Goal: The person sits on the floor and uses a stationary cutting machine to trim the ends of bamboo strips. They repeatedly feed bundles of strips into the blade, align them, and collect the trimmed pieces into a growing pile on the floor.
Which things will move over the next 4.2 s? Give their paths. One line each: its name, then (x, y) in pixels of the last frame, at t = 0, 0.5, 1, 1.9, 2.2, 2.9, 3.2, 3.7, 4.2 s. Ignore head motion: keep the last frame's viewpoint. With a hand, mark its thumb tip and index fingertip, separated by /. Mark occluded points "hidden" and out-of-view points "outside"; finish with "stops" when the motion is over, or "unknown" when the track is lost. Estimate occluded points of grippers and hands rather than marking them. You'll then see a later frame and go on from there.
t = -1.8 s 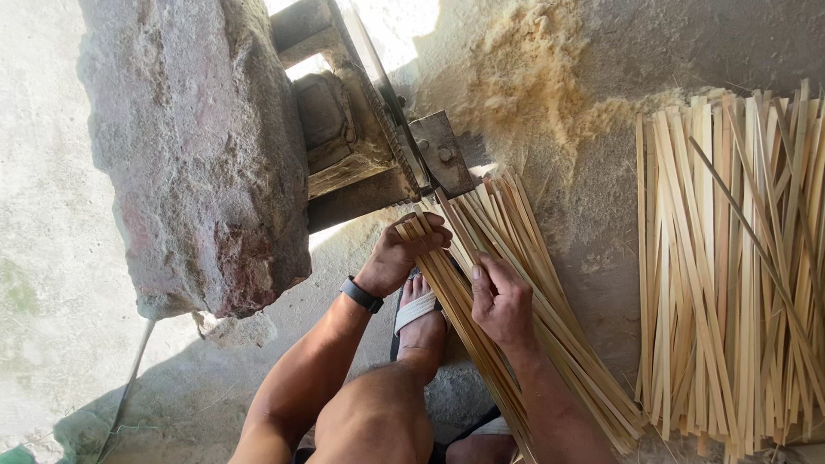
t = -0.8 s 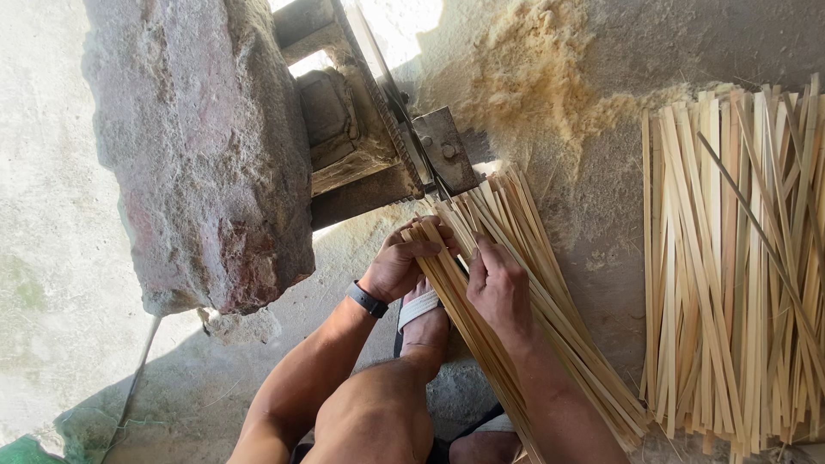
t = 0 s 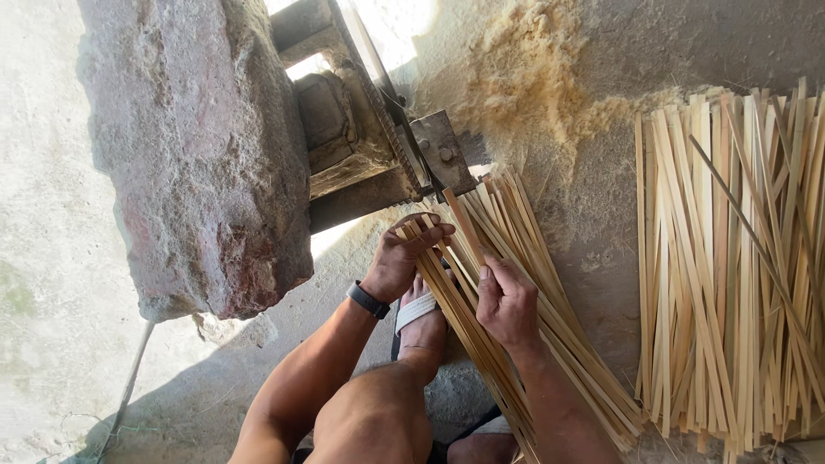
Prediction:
left hand: (433, 231)/(440, 222) (434, 231)/(438, 226) (442, 248)/(448, 223) (444, 251)/(443, 240) (446, 241)/(446, 236) (445, 234)/(446, 227) (450, 230)/(450, 228) (441, 245)/(444, 235) (438, 238)/(443, 223)
right hand: (486, 270)/(483, 248) (457, 227)/(457, 225) (468, 239)/(468, 227) (454, 226)/(457, 214) (480, 282)/(495, 258) (469, 242)/(471, 230) (467, 273)/(475, 252) (460, 234)/(461, 232) (468, 242)/(473, 230)

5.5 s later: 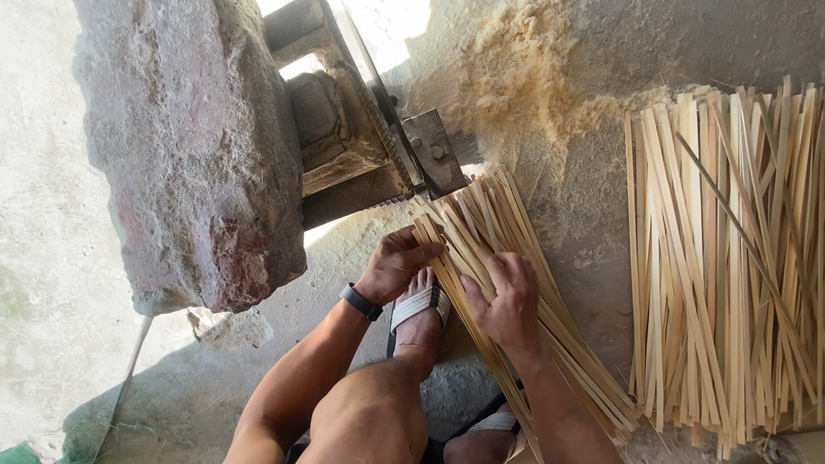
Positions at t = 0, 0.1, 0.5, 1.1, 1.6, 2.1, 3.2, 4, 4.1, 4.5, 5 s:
left hand: (433, 248)/(439, 235) (439, 248)/(444, 240) (434, 239)/(437, 238) (423, 236)/(434, 221) (439, 234)/(440, 231) (429, 231)/(435, 221) (433, 269)/(440, 261) (424, 240)/(429, 233) (424, 234)/(430, 229) (436, 225)/(443, 217) (417, 247)/(425, 240)
right hand: (471, 278)/(484, 252) (461, 283)/(463, 270) (457, 279)/(460, 271) (450, 224)/(453, 221) (461, 269)/(465, 250) (443, 222)/(448, 216) (464, 294)/(469, 274) (445, 219)/(446, 208) (456, 231)/(456, 221) (459, 236)/(458, 232) (484, 312)/(542, 252)

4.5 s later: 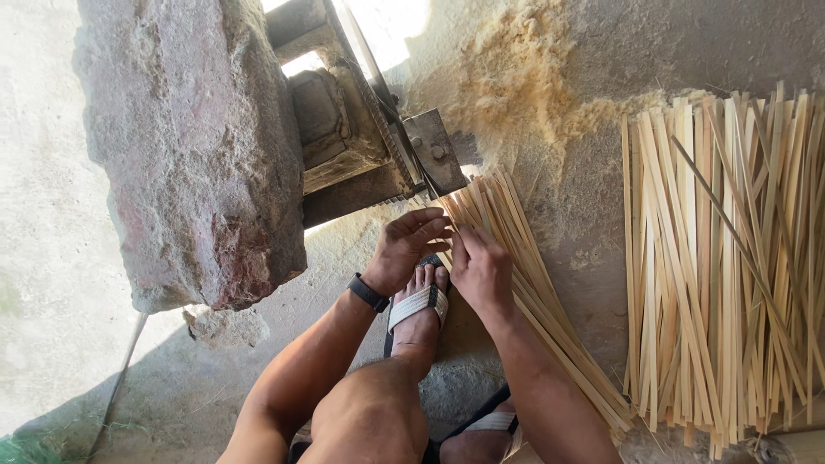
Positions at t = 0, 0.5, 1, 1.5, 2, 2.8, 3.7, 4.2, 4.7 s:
thick bundle of bamboo strips: hidden hidden hidden hidden (744, 273) (742, 316) (797, 312) (754, 305) outside
left hand: (435, 223)/(442, 215) (415, 244)/(423, 238) (485, 286)/(488, 277) (720, 310)/(753, 306) (786, 278)/(785, 279) (710, 323)/(758, 344) (757, 331)/(816, 331) (755, 319)/(767, 326) outside
right hand: (458, 234)/(457, 231) (481, 310)/(540, 252) (516, 332)/(567, 289) (681, 332)/(650, 318) (711, 343)/(670, 325) (742, 369)/(716, 352) (764, 344)/(740, 328) (744, 348)/(704, 325) (728, 340)/(700, 329)

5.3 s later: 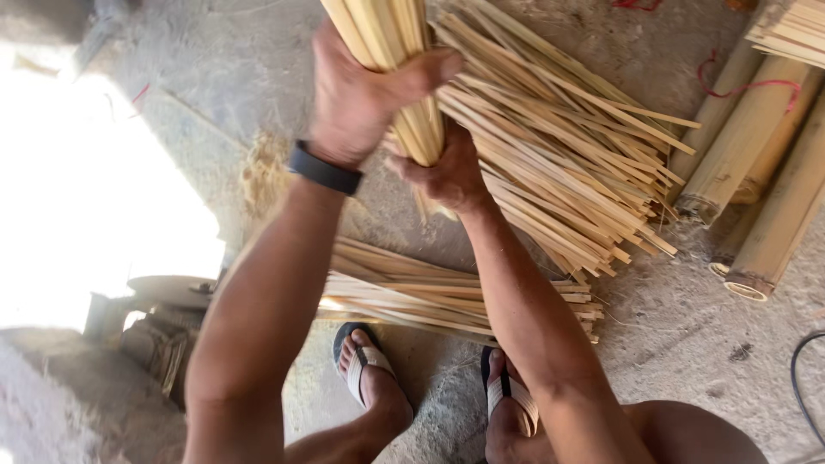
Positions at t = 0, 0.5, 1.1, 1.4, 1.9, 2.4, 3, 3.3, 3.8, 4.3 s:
thick bundle of bamboo strips: (406, 97) (396, 163) (358, 339) (378, 355) (427, 382) (379, 356) (329, 366) (337, 369) stops
left hand: (450, 74)/(411, 1) (439, 156)/(373, 97) (211, 345)/(226, 283) (306, 298)/(320, 289) (321, 315)/(329, 295) (318, 314)/(328, 301) (269, 337)/(278, 328) (278, 333)/(284, 324) stops
right hand: (393, 165)/(402, 124) (369, 210)/(389, 171) (401, 359)/(393, 339) (402, 386)/(397, 353) (377, 391)/(377, 364) (358, 336)/(361, 325) (301, 327)/(292, 311) (292, 322)/(284, 308) (308, 322)/(307, 311) (292, 320)/(289, 306)

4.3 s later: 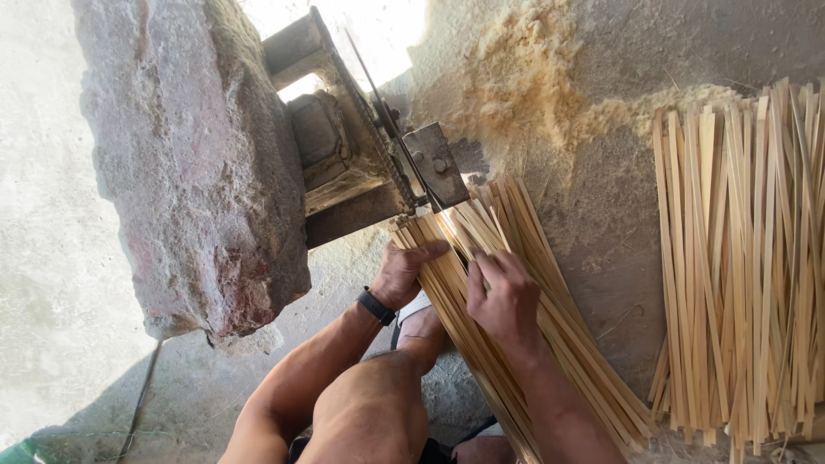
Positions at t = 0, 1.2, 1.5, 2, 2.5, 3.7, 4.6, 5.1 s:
right hand: (475, 263)/(479, 244) (465, 251)/(464, 241) (461, 245)/(463, 235) (451, 238)/(454, 226) (464, 282)/(467, 269) (464, 289)/(466, 280) (475, 262)/(478, 246) (460, 252)/(461, 232)

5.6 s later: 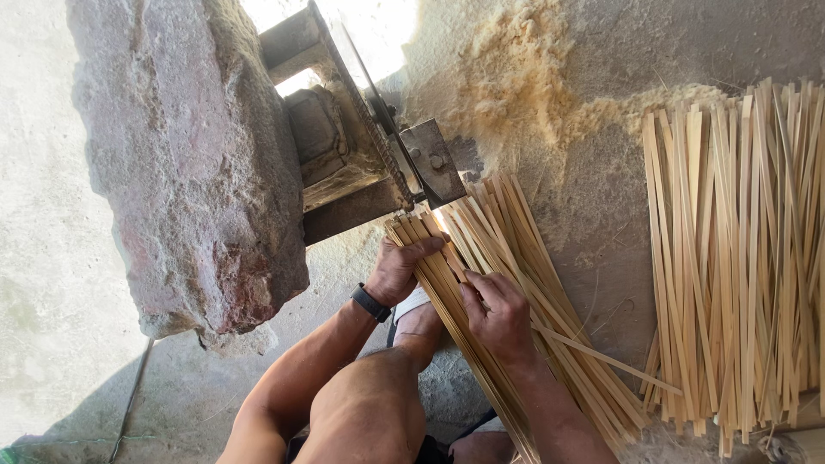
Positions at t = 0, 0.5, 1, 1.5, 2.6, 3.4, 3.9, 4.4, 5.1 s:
right hand: (465, 288)/(469, 270) (466, 256)/(466, 242) (471, 270)/(478, 248) (450, 240)/(451, 220) (477, 274)/(478, 268) (468, 251)/(474, 234) (444, 235)/(449, 222) (467, 264)/(469, 251) (465, 279)/(467, 266)

